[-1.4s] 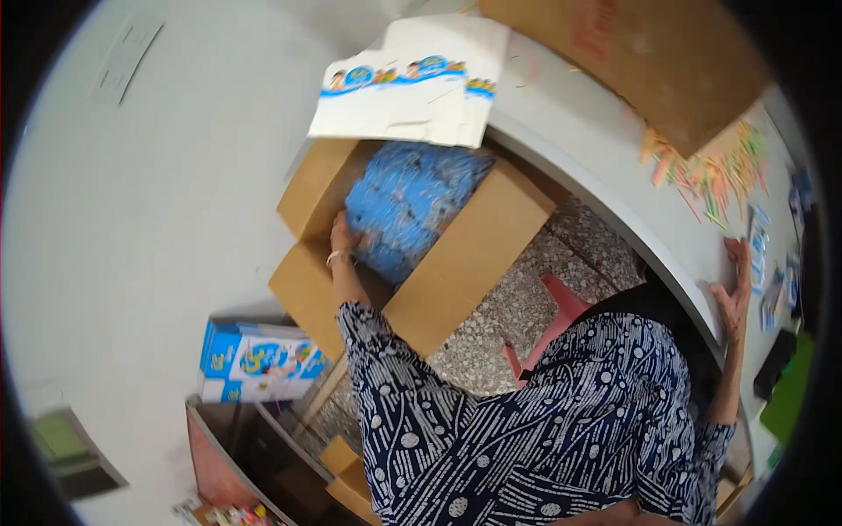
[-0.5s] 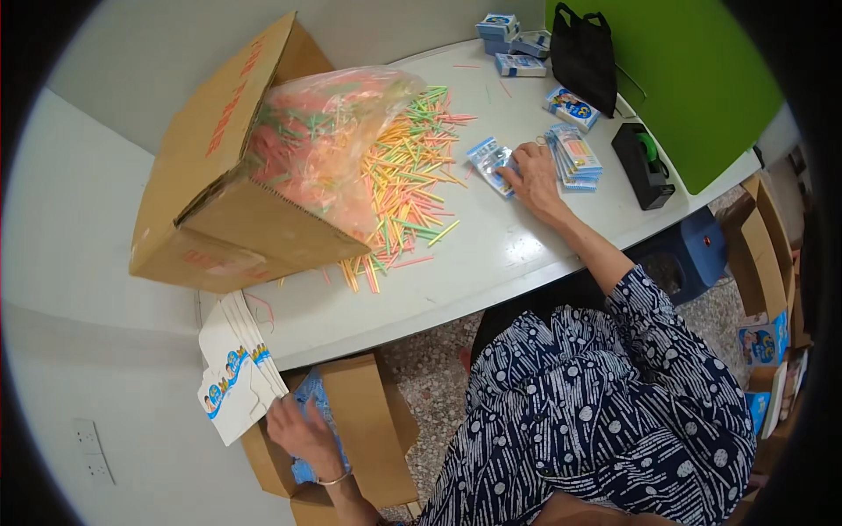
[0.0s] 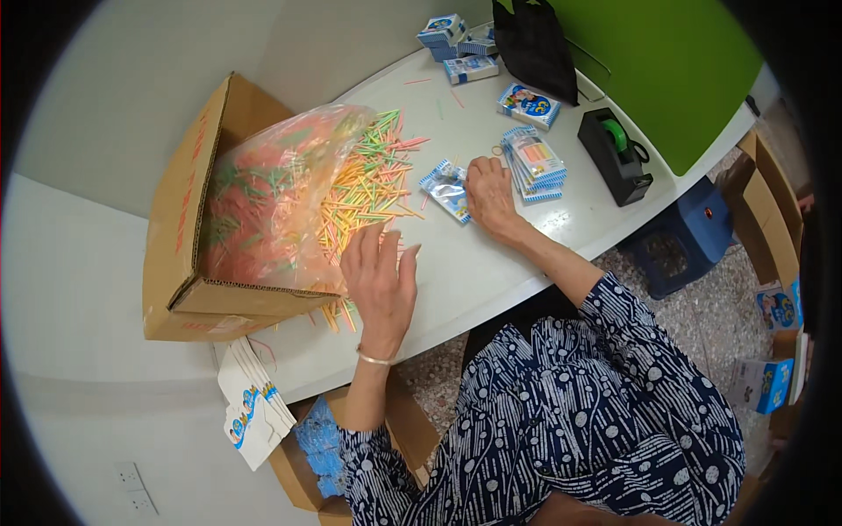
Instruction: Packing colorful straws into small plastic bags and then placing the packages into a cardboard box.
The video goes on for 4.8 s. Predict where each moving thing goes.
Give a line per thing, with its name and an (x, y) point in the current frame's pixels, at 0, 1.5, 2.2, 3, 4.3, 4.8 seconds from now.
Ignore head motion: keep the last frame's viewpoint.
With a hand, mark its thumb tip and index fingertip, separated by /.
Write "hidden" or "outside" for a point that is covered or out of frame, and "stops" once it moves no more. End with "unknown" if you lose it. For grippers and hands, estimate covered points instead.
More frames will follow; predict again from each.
stack of filled straw packets: (534, 164) (543, 182) (539, 235) (313, 491) (358, 435) (359, 424)
left hand: (410, 253)/(396, 234) (550, 199)/(525, 170) (545, 237)/(541, 196) (311, 494)/(296, 491) (359, 442)/(341, 433) (370, 429)/(355, 420)
right hand: (472, 184)/(471, 176) (558, 192)/(558, 159) (544, 240)/(536, 216) (572, 182)/(559, 169) unknown

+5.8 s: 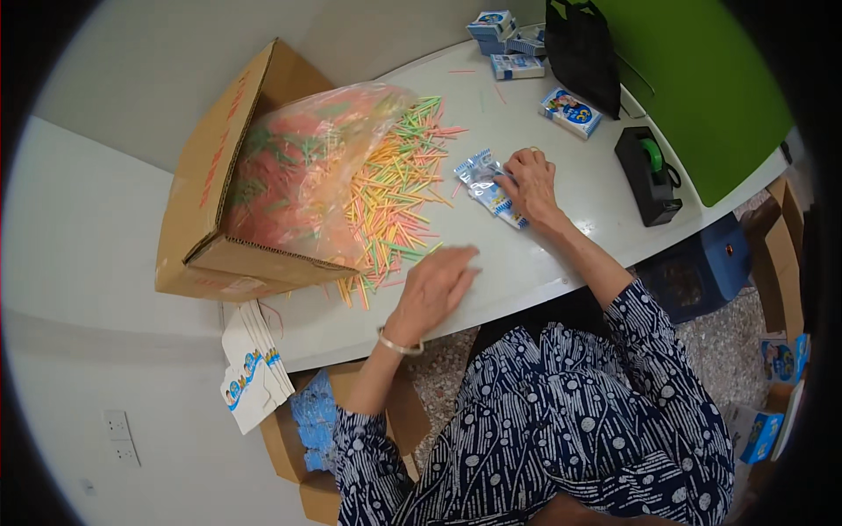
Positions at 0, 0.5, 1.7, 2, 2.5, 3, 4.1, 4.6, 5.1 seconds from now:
small blue-and-clear plastic bag: (484, 180) (486, 184) (476, 205) (482, 179) (422, 152) (403, 158) (433, 199) (441, 199) (443, 198)
small bunch of colorful straws: hidden hidden hidden (366, 163) (393, 176) (387, 189) (389, 170) (414, 179) (442, 198)
left hand: (472, 273)/(472, 250) (479, 194)/(471, 188) (386, 174)/(383, 164) (387, 168)/(376, 165) (398, 165)/(407, 164) (392, 175)/(394, 168) (375, 149)/(400, 153) (405, 170)/(418, 163) (428, 193)/(415, 162)
right hand: (502, 180)/(509, 171) (502, 195)/(501, 176) (489, 200)/(498, 215) (490, 183)/(492, 200) (422, 164)/(413, 168) (414, 162)/(406, 165) (443, 201)/(438, 210) (446, 193)/(435, 194) (447, 185)/(434, 181)

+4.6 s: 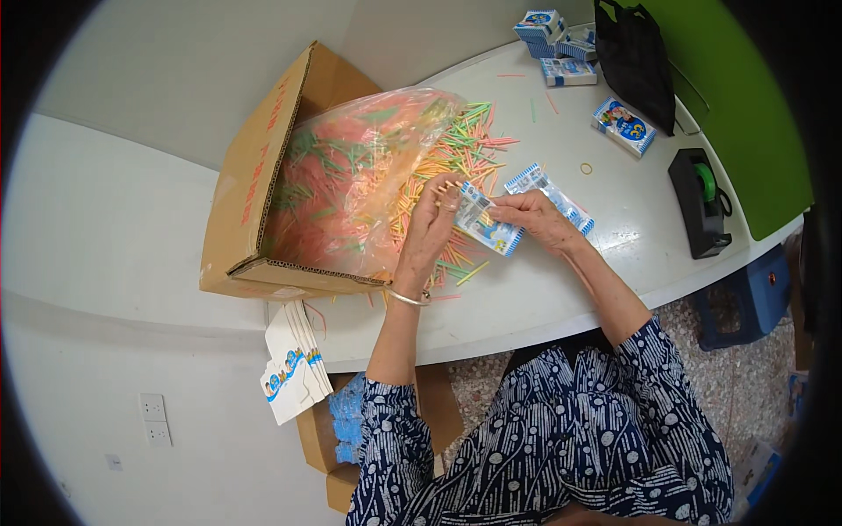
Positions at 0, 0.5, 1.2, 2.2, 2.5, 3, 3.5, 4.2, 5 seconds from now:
small blue-and-clear plastic bag: (487, 220) (490, 220) (479, 209) (605, 182) (613, 185) stops
small blue-and-clear plastic bag: (546, 197) (546, 197) (546, 197) (546, 197) (550, 196) (540, 215) (525, 217) (537, 201) (502, 167)
small bunch of colorful straws: (459, 201) (489, 220) (484, 215) (610, 187) stops
left hand: (451, 189)/(465, 180) (474, 212)/(461, 179) (469, 199)/(455, 172) (524, 188)/(511, 172) (518, 185)/(508, 181) (516, 201)/(516, 200) (460, 187)/(461, 185) (429, 176)/(426, 170) (442, 158)/(454, 161)
right hand: (493, 212)/(482, 210) (493, 204)/(482, 198) (488, 226)/(478, 219) (615, 184)/(625, 152) (550, 199)/(560, 170) (544, 207)/(548, 208) (538, 215)/(542, 225) (541, 201)/(542, 211) (500, 169)/(487, 172)

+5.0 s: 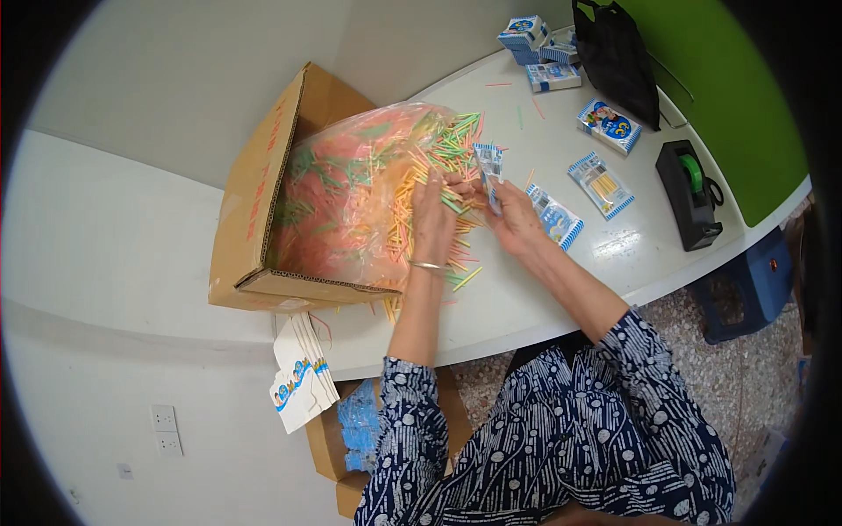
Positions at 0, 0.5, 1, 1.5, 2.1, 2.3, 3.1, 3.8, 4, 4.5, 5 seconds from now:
small blue-and-clear plastic bag: (489, 175) (485, 176) (483, 174) (485, 210) (499, 229) (498, 229) (517, 199) (513, 201) (511, 204) (507, 220) (500, 215)
small bunch of colorful straws: (449, 196) (458, 202) (454, 199) (407, 184) (445, 202) (448, 202) (521, 206) (516, 208) (515, 210) (508, 225) (503, 223)
left hand: (436, 169)/(448, 171) (459, 185)/(462, 184) (461, 186)/(463, 183) (380, 166)/(408, 159) (433, 181)/(456, 181) (440, 184)/(460, 182) (456, 226)/(454, 221) (451, 213)/(452, 207) (432, 163)/(426, 152) (481, 191)/(486, 182) (494, 203)/(487, 181)
right hand: (493, 177)/(480, 180) (486, 177)/(475, 178) (482, 175)/(476, 176) (495, 210)/(497, 223) (510, 230)/(505, 236) (508, 232)/(503, 236) (527, 199)/(522, 208) (523, 202)/(514, 207) (523, 205)/(514, 210) (514, 214)/(507, 222) (511, 222)/(501, 222)

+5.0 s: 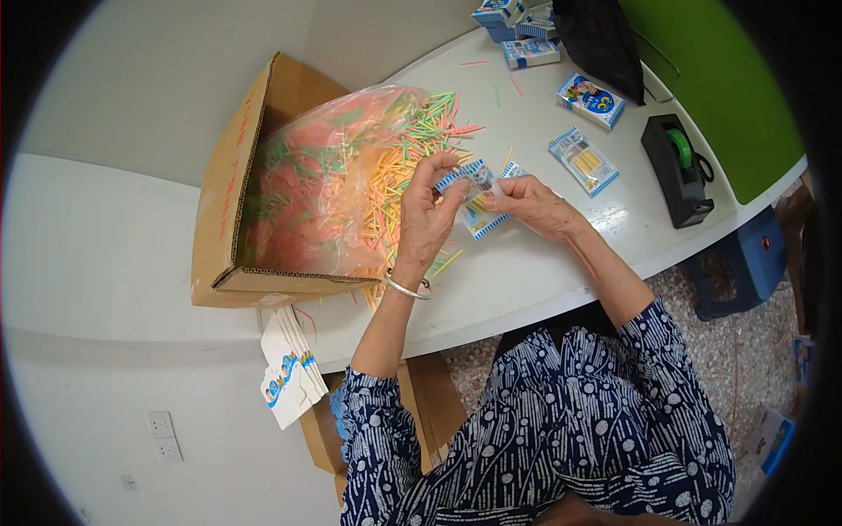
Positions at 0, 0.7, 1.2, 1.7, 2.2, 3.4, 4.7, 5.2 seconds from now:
small blue-and-clear plastic bag: (474, 197) (476, 201) (479, 208) (529, 169) (570, 150) (599, 165) stops
small blue-and-clear plastic bag: (520, 192) (520, 192) (520, 192) (520, 192) (520, 192) (499, 209) (506, 194) (464, 146)
small bunch of colorful straws: (478, 205) (481, 208) (484, 215) (534, 178) hidden (600, 166) stops
left hand: (468, 184)/(459, 163) (474, 198)/(453, 152) (477, 207)/(467, 166) (503, 185)/(487, 162) (496, 185)/(486, 185) (498, 191)/(497, 186) (408, 174)/(404, 167) (423, 152)/(441, 152)
right hand: (487, 203)/(478, 203) (487, 213)/(479, 211) (487, 221)/(483, 225) (543, 181)/(541, 186) (572, 167)/(584, 137) (522, 194)/(526, 185) (516, 185)/(535, 197) (465, 151)/(452, 155)

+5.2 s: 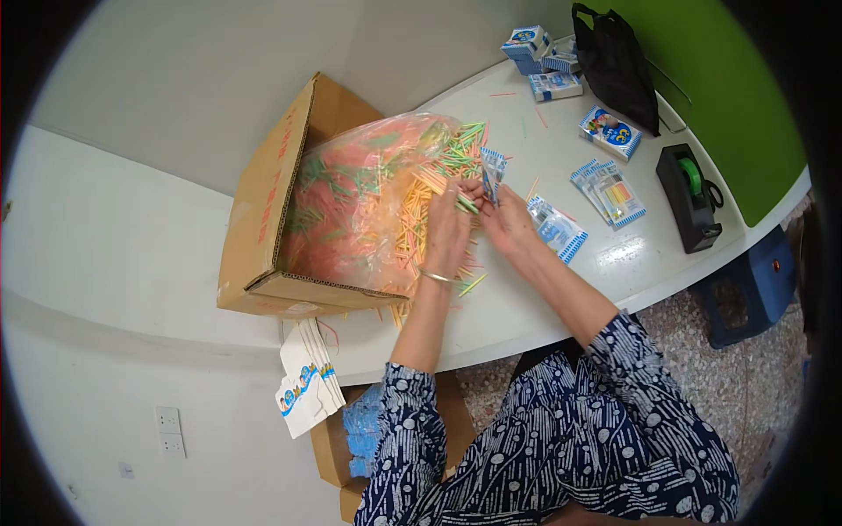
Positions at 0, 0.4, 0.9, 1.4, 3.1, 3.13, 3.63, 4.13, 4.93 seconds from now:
small blue-and-clear plastic bag: (492, 175) (481, 177) (490, 192) (498, 220) (495, 233) (496, 233) (510, 238) (528, 234) (612, 192)
small bunch of colorful straws: (446, 189) (456, 204) (427, 193) (419, 193) (500, 239) (501, 238) (513, 246) (532, 244) (616, 195)
left hand: (452, 179)/(468, 180) (461, 189)/(465, 186) (438, 192)/(434, 200) (430, 189)/(424, 199) (492, 223)/(488, 203) (493, 222)/(489, 202) (514, 222)/(502, 199) (528, 223)/(515, 200) (521, 215)/(510, 211)
right hand: (490, 180)/(478, 183) (482, 181)/(472, 184) (499, 185)/(504, 201) (507, 213)/(512, 232) (507, 234)/(505, 242) (507, 235)/(505, 242) (513, 246)/(518, 252) (533, 240)/(533, 242) (552, 227)/(561, 198)

